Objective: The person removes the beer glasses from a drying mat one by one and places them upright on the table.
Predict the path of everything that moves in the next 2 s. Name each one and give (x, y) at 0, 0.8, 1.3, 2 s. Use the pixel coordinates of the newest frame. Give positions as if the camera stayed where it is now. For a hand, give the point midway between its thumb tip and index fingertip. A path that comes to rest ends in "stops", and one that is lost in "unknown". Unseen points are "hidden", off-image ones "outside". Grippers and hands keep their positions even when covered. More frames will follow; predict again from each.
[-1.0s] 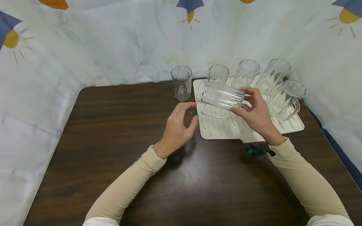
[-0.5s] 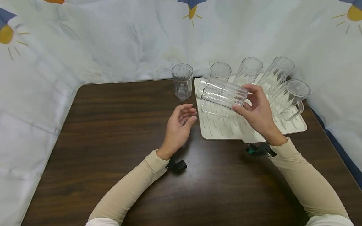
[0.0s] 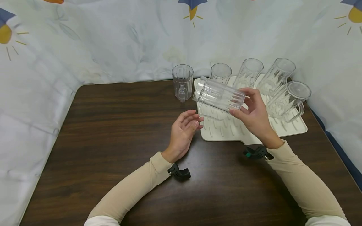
clear beer mug: (219, 96) (214, 99) (213, 98) (211, 96)
right hand: (231, 100) (224, 104) stops

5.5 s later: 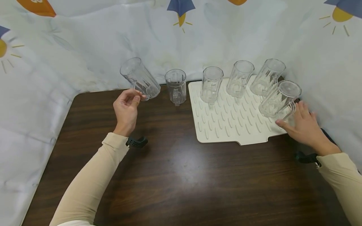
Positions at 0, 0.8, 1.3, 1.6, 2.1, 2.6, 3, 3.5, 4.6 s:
clear beer mug: (140, 78) (152, 86) (156, 87) (157, 87) stops
left hand: (134, 93) (145, 98) (149, 100) (151, 100) (153, 100) (151, 99) (145, 85) (169, 75) (231, 87)
right hand: (285, 112) (275, 119) stops

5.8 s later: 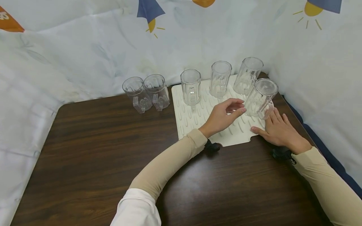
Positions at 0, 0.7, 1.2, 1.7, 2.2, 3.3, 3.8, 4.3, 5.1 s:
clear beer mug: (261, 98) (261, 98) (261, 98) (260, 97) (261, 98) (254, 95) (248, 96) (242, 98) (236, 104)
left hand: (241, 106) (254, 106) (262, 110) (266, 113) (264, 112) (249, 112) (240, 115) (233, 118) (221, 123)

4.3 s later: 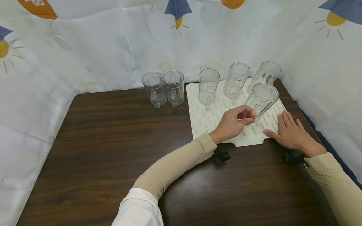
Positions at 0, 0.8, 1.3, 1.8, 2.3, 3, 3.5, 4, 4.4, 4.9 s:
clear beer mug: (261, 100) (254, 106) (248, 106) (238, 104) (230, 102) (228, 104) (222, 105) (220, 109) (216, 110) (215, 110)
left hand: (252, 119) (240, 123) (234, 123) (222, 122) (217, 121) (218, 123) (217, 125) (218, 129) (216, 130) (215, 131)
right hand: (270, 123) (270, 122) (270, 122) (271, 122) (273, 113) (270, 97) (253, 99) (236, 103) (229, 108) (227, 108)

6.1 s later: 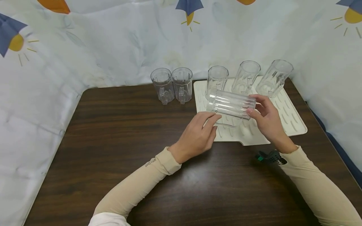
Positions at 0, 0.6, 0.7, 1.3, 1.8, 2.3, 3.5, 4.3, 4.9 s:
clear beer mug: (231, 105) (235, 99) (235, 98) (231, 98) (226, 98) (225, 97) (225, 96) (217, 84) (206, 73)
left hand: (213, 121) (207, 121) (207, 122) (211, 122) (212, 118) (213, 113) (207, 111) (198, 105) (186, 97)
right hand: (244, 103) (250, 98) (250, 98) (245, 98) (241, 98) (240, 98) (240, 96) (256, 90) (284, 95)

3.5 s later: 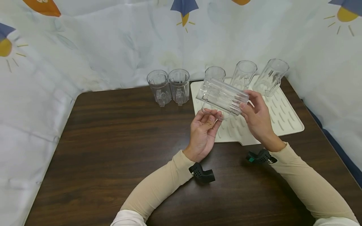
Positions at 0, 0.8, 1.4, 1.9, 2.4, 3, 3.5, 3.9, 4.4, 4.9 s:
clear beer mug: (223, 97) (216, 86) (204, 75) (186, 65) (161, 60) (130, 61) (115, 65) (112, 70) (112, 75) (123, 81)
left hand: (206, 113) (197, 108) (184, 100) (171, 92) (149, 87) (120, 85) (106, 85) (106, 88) (110, 92) (121, 96)
right hand: (238, 96) (254, 90) (282, 94) (290, 97) (286, 105) (280, 116) (278, 121) (277, 121) unknown

